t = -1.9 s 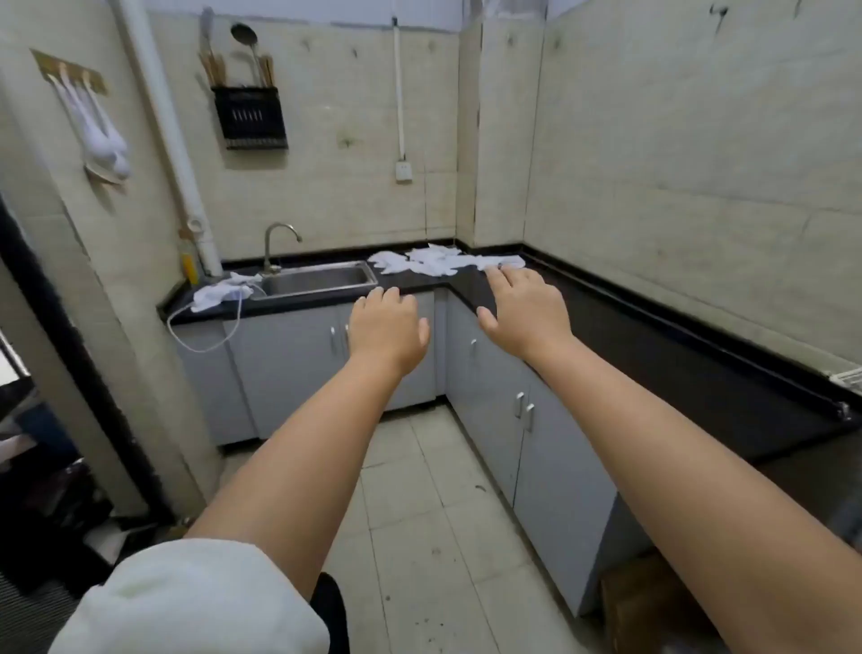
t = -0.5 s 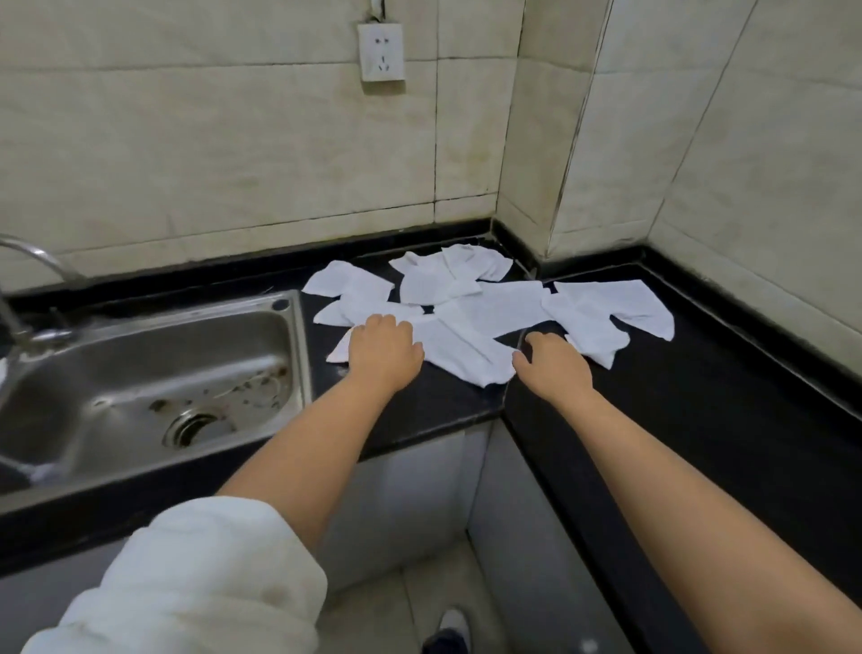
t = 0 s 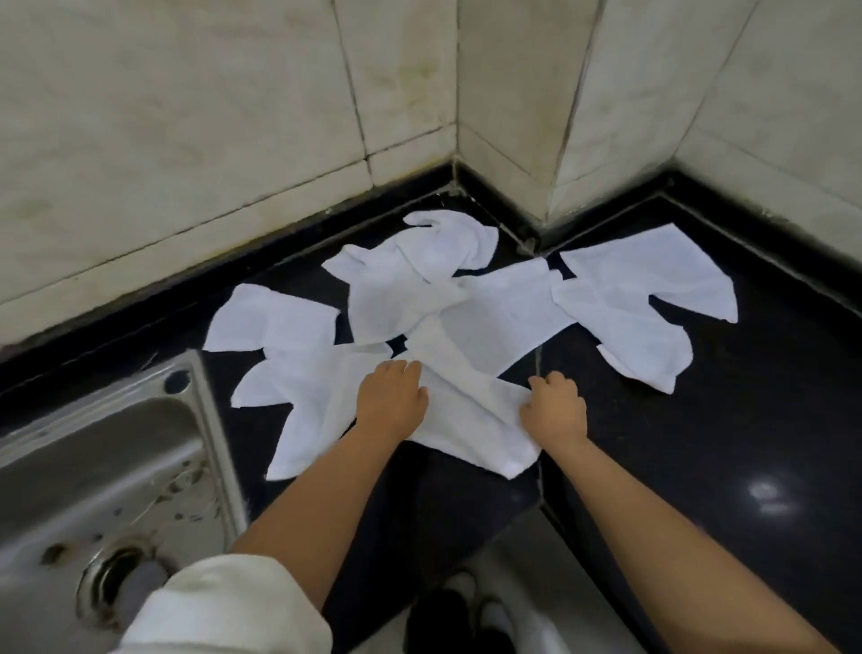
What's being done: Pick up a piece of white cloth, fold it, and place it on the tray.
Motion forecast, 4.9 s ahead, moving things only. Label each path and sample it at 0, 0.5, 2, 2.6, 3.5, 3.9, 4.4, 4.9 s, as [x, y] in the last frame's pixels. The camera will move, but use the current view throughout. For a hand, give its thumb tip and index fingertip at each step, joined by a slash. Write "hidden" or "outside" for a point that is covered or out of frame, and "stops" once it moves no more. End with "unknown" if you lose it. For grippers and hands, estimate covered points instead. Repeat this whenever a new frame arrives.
white cloth: [466, 411] [499, 417] outside outside outside outside [817, 587] [818, 591]
left hand: [421, 381]/[414, 359] [486, 368]/[485, 373] [824, 526]/[817, 530] [825, 540]/[819, 527] [834, 593]/[808, 546] [823, 588]/[838, 530] [718, 487]/[695, 442] [754, 584]/[760, 565]
right hand: [534, 398]/[533, 382] [589, 402]/[593, 406] outside outside outside outside [736, 595]/[748, 584] outside

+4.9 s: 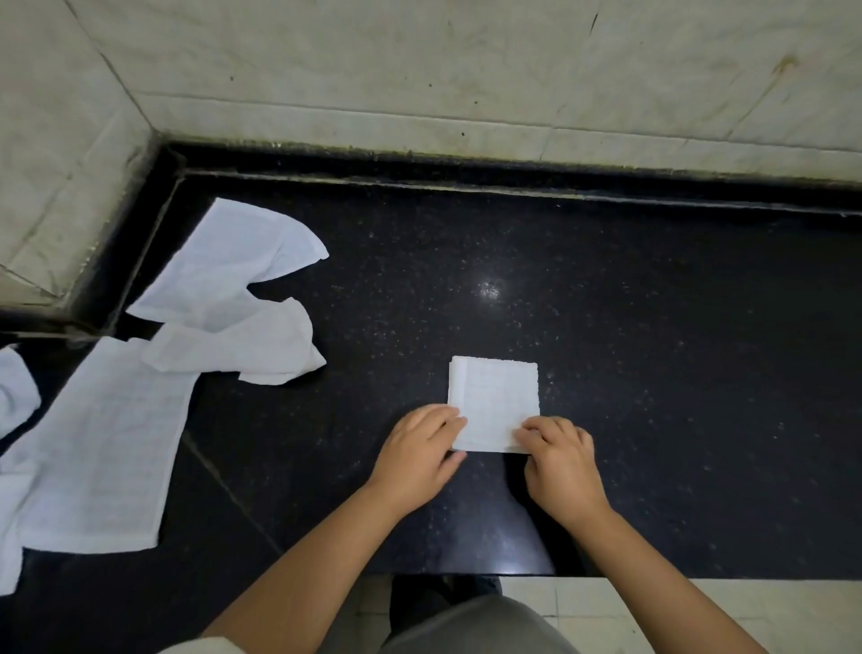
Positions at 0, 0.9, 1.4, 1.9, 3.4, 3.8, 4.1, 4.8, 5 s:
white cloth: [494, 403] outside outside outside outside hidden hidden hidden hidden
left hand: [461, 451]/[460, 427] outside outside outside outside outside unknown
right hand: [539, 480]/[519, 449] outside outside outside outside outside outside [402, 378]/[380, 362] [332, 323]/[338, 322]

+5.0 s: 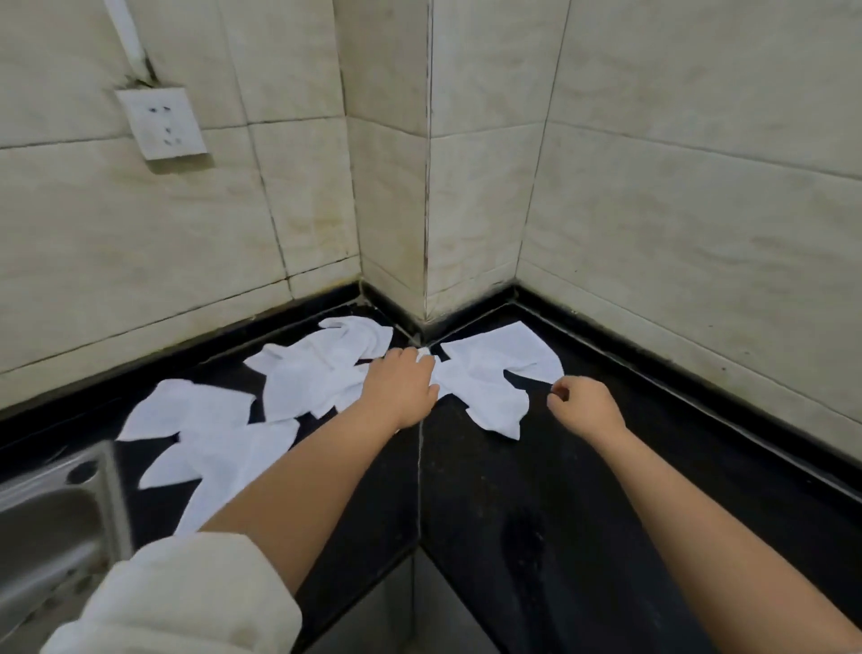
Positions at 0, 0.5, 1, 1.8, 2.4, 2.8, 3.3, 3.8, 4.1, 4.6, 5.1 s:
white cloth: [485, 395] [486, 401] [526, 440] [606, 552] [603, 573] [600, 576] [616, 552] [616, 558] [615, 554] [576, 509] [579, 497]
left hand: [436, 379]/[427, 353] [443, 399]/[441, 385] [484, 413]/[481, 422] [522, 522]/[518, 528] [572, 478]/[568, 481] [564, 486]/[563, 487] [530, 522]/[521, 515] [576, 526]/[580, 483] [575, 527]/[579, 484] [501, 465]/[500, 437] [494, 471]/[499, 446]
right hand: [555, 397]/[556, 403] [515, 394]/[533, 384] [567, 431]/[554, 434] outside [719, 621]/[702, 615] [716, 624]/[695, 613] outside [691, 643]/outside [695, 644]/[692, 646] [542, 505]/[547, 499] [628, 505]/[618, 504]

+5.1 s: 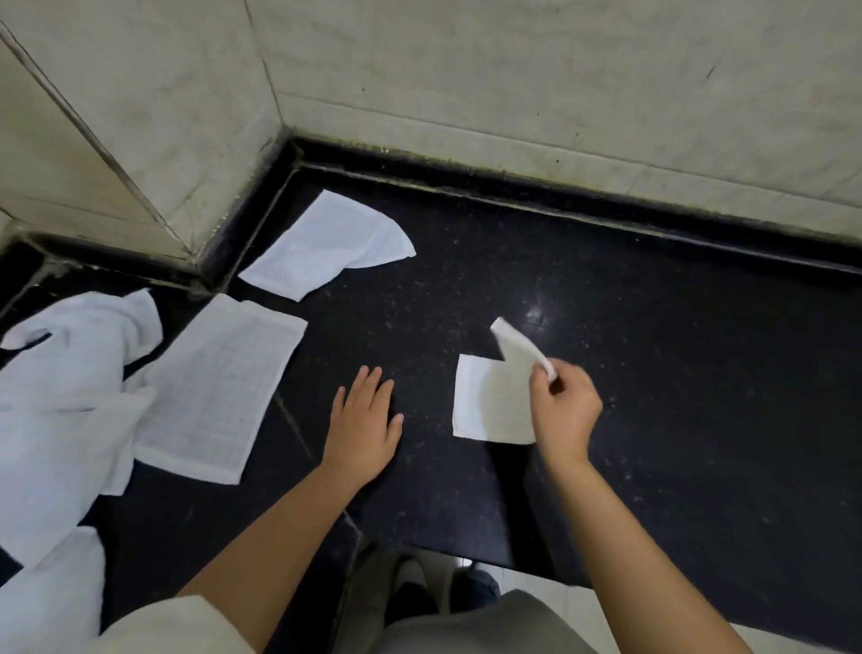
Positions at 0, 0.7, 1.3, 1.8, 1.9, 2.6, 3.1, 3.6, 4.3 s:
white cloth: [501, 391] [497, 395] [495, 399] [712, 487] [851, 542] outside outside outside outside
left hand: [398, 406]/[387, 370] [408, 412]/[398, 375] [477, 480]/[473, 450] [683, 465]/[673, 457] [832, 509]/[802, 497] outside outside outside outside
right hand: [545, 369]/[535, 370] [480, 436]/[473, 434] [540, 473]/[521, 446] [787, 495]/[746, 472] outside outside outside outside outside

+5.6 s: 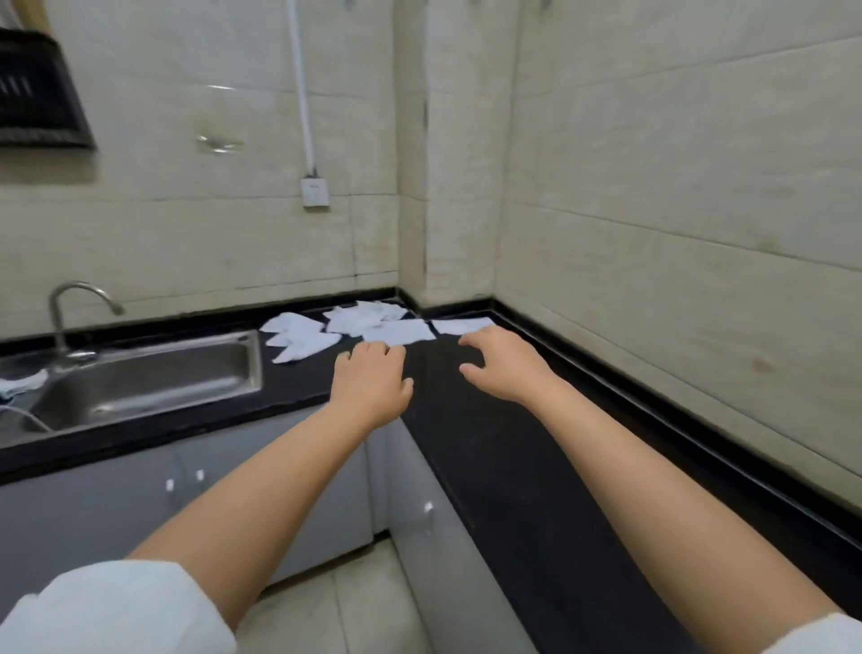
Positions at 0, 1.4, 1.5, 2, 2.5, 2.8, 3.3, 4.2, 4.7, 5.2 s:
white cloth: [399, 330] [397, 337] [397, 335] [427, 318] [497, 324] [473, 395] [475, 416] [506, 375] [489, 407] [487, 397]
left hand: [408, 373]/[397, 351] [370, 367]/[372, 357] [367, 364]/[370, 352] [422, 290]/[422, 296] [473, 303]/[474, 310] [441, 375]/[439, 381] [475, 376]/[477, 380] [471, 356]/[470, 363] [475, 380]/[485, 381] [476, 388]/[489, 377]
right hand: [461, 362]/[460, 335] [420, 340]/[416, 341] [418, 341]/[416, 341] [448, 316]/[451, 317] [515, 331]/[517, 338] [477, 416]/[476, 420] [518, 423]/[515, 425] [519, 407]/[518, 404] [506, 429]/[515, 444] [506, 403]/[500, 396]

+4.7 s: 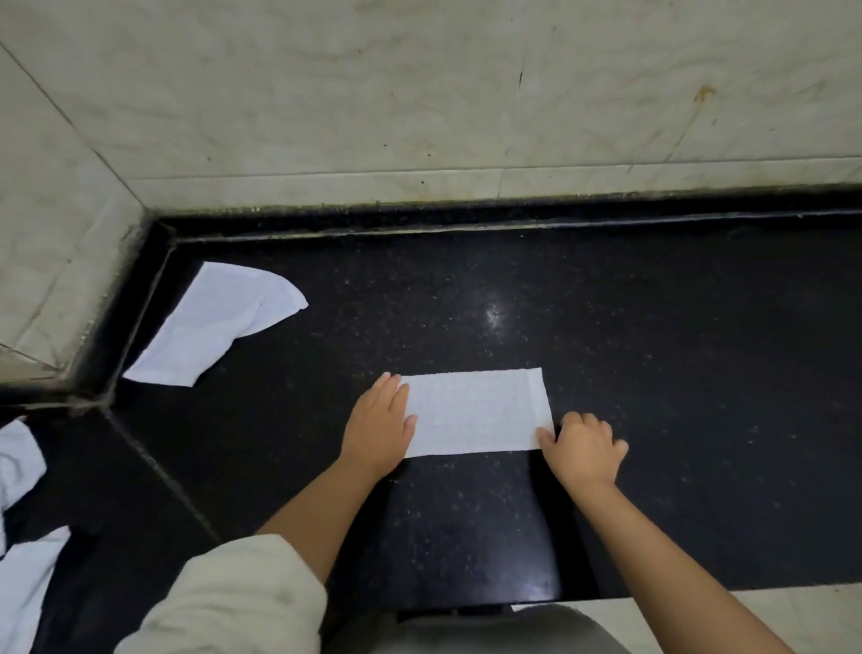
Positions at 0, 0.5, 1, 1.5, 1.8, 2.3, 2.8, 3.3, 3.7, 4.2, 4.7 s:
white cloth: [467, 413] [461, 409] [423, 409] [416, 411] [416, 414] [535, 420] outside outside outside outside outside
left hand: [413, 407]/[405, 385] [416, 411]/[399, 372] [306, 452]/[289, 424] [342, 440]/[332, 405] [405, 475]/[406, 451] [488, 420]/[499, 414] outside outside outside outside outside
right hand: [549, 423]/[566, 422] [530, 400]/[533, 408] [409, 475]/[395, 461] [413, 465]/[400, 442] [466, 452]/[449, 448] [579, 436]/[560, 430] outside outside outside outside outside

